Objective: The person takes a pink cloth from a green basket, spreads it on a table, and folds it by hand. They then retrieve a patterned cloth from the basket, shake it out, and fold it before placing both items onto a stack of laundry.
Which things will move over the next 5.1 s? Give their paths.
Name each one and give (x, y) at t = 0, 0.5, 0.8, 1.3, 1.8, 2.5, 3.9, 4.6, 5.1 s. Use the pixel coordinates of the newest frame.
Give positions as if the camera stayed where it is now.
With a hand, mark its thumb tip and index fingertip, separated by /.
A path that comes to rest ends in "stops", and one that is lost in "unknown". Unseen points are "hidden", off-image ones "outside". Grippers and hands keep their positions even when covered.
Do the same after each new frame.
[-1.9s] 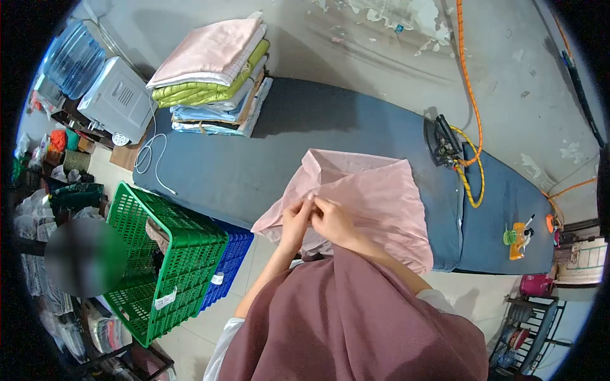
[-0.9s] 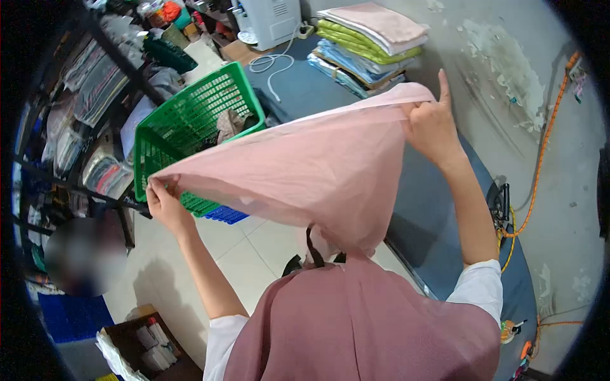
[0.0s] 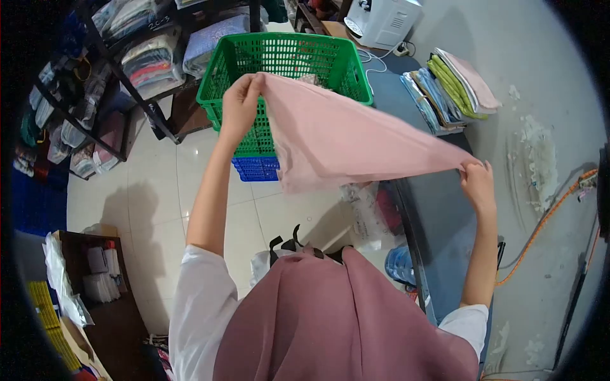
plain pink cloth: (343, 141) (322, 170) (408, 192) (434, 242) (464, 227) (515, 199) (453, 200) (457, 199) (453, 205)
left hand: (259, 78)/(263, 80) (407, 171)/(411, 163) (379, 188)/(389, 170) (332, 171)/(335, 167) (438, 136)/(433, 134) (441, 78)/(446, 73) (412, 137)/(408, 119) (413, 119)/(403, 119) (414, 132)/(411, 134)
right hand: (464, 171)/(464, 171) (413, 178)/(418, 153) (472, 177)/(468, 173) (565, 324)/(565, 318) (543, 362)/(542, 365) (510, 361)/(508, 357) (467, 348)/(467, 346) (466, 346)/(464, 345) (452, 352)/(453, 351)

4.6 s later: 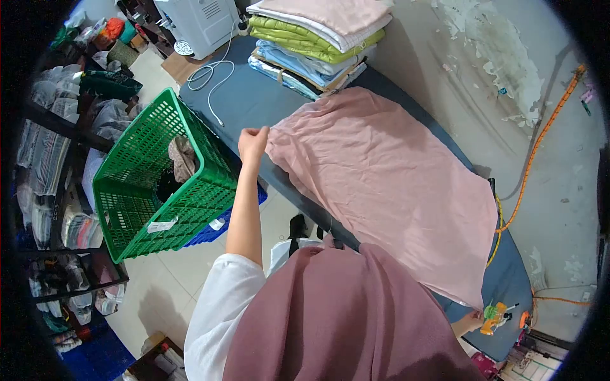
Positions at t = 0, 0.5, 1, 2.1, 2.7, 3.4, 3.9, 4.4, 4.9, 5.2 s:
plain pink cloth: (391, 181) (393, 183) (390, 182) (400, 179) (421, 187) (425, 192) (429, 194) (408, 179) (394, 184) (388, 186)
left hand: (266, 130)/(259, 136) (282, 139)/(285, 139) (256, 165)/(250, 161) (236, 132)/(238, 133) (316, 92)/(321, 93) (364, 126)/(364, 125) (361, 131)/(360, 129) (246, 139)/(246, 141) (309, 189)/(300, 167) (366, 187)/(365, 165)
right hand: (483, 314)/(482, 311) (471, 319)/(473, 317) (477, 318)/(475, 317) (484, 329)/(481, 326) (479, 324)/(476, 322) (474, 314)/(471, 313) (475, 312)/(471, 312) (472, 337)/(470, 334) (471, 266)/(477, 264) (390, 196)/(399, 183)

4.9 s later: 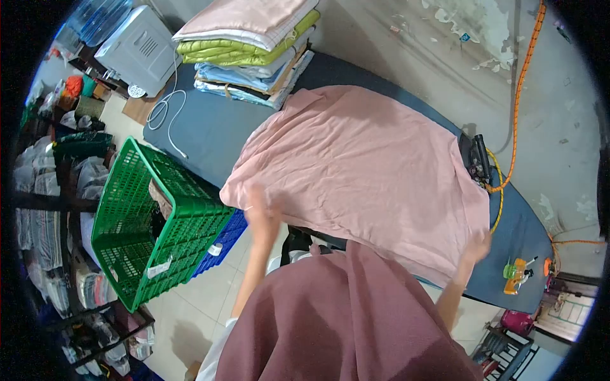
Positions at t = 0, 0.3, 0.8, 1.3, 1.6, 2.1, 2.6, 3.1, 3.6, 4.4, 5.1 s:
plain pink cloth: (367, 171) (363, 174) (359, 164) (354, 180) (361, 194) (306, 270) (321, 292) (457, 183) (541, 103) (352, 179) (347, 174)
left hand: (277, 201)/(261, 182) (339, 181)/(332, 160) (321, 226)/(298, 227) (330, 232)/(332, 235) (343, 220)/(347, 224) (147, 205)/(163, 179) (27, 169)/(53, 78) unknown
right hand: (476, 235)/(482, 231) (368, 184)/(375, 168) (398, 123)/(408, 107) (413, 154)/(420, 156) (422, 162)/(423, 168) (576, 204)/(572, 193) unknown

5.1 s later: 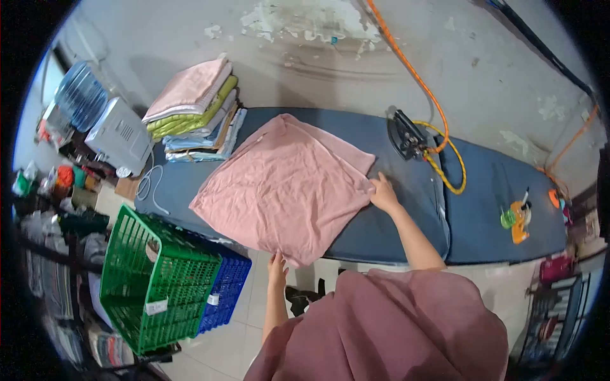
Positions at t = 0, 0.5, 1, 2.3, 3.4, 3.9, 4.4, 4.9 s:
plain pink cloth: (286, 189) (274, 187) (292, 176) (283, 163) (311, 158) (293, 162) (311, 204) (309, 183)
left hand: (281, 252)/(275, 254) (330, 243)/(301, 230) (284, 279)/(270, 269) (207, 263)/(191, 260) (155, 130)/(160, 132) (176, 252)/(174, 236) (230, 265)/(232, 259) (246, 189)/(232, 179)
right hand: (374, 189)/(372, 184) (335, 145)/(338, 146) (355, 137)/(356, 137) (373, 122)/(374, 121) (406, 36)/(399, 28) (469, 148)/(467, 143) (430, 178)/(429, 178) (368, 145)/(367, 137)

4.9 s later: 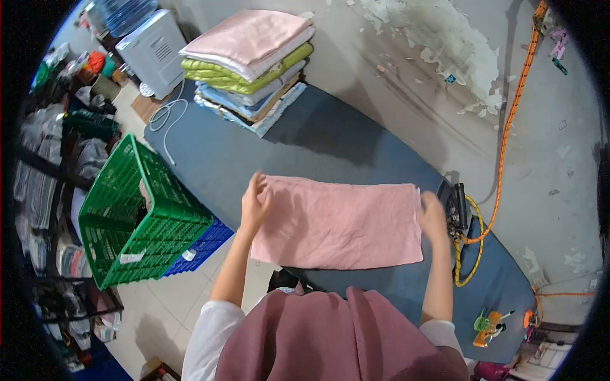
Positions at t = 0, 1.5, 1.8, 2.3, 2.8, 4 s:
plain pink cloth: (338, 224) (334, 227) (325, 219) (286, 198) (287, 197) (181, 14)
left hand: (268, 194)/(257, 176) (249, 151)/(245, 146) (343, 227)/(340, 205) (289, 233)/(303, 225) (286, 232)/(288, 235) (126, 24)/(133, 21)
right hand: (416, 213)/(420, 202) (430, 242)/(431, 240) (388, 259)/(395, 251) (278, 170)/(296, 146) (339, 182)/(350, 172) outside

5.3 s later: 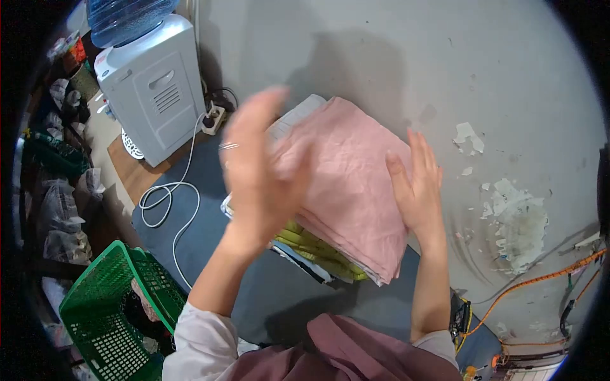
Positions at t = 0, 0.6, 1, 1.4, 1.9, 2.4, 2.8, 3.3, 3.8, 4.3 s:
plain pink cloth: (348, 181) (354, 182) (356, 171) stops
pink and white striped garment: (144, 300) (144, 300) (144, 300) (144, 300) (144, 300) (144, 300) (154, 314) (151, 332) (124, 358) (153, 347)
left hand: (307, 150)/(283, 99) (323, 201)/(296, 161) (240, 316)/(206, 289) outside/(169, 376) outside (157, 328)/(132, 304) (153, 345)/(149, 336) (146, 345)/(143, 341) outside (151, 309)/(133, 293)
right hand: (390, 161)/(412, 138) (406, 213)/(425, 202) (352, 354)/(366, 343) (353, 354)/(367, 344) (268, 369)/(280, 355) (182, 346)/(191, 340) (185, 344)/(195, 342) (187, 344)/(197, 343) (158, 366)/(148, 347) (177, 371)/(173, 361)

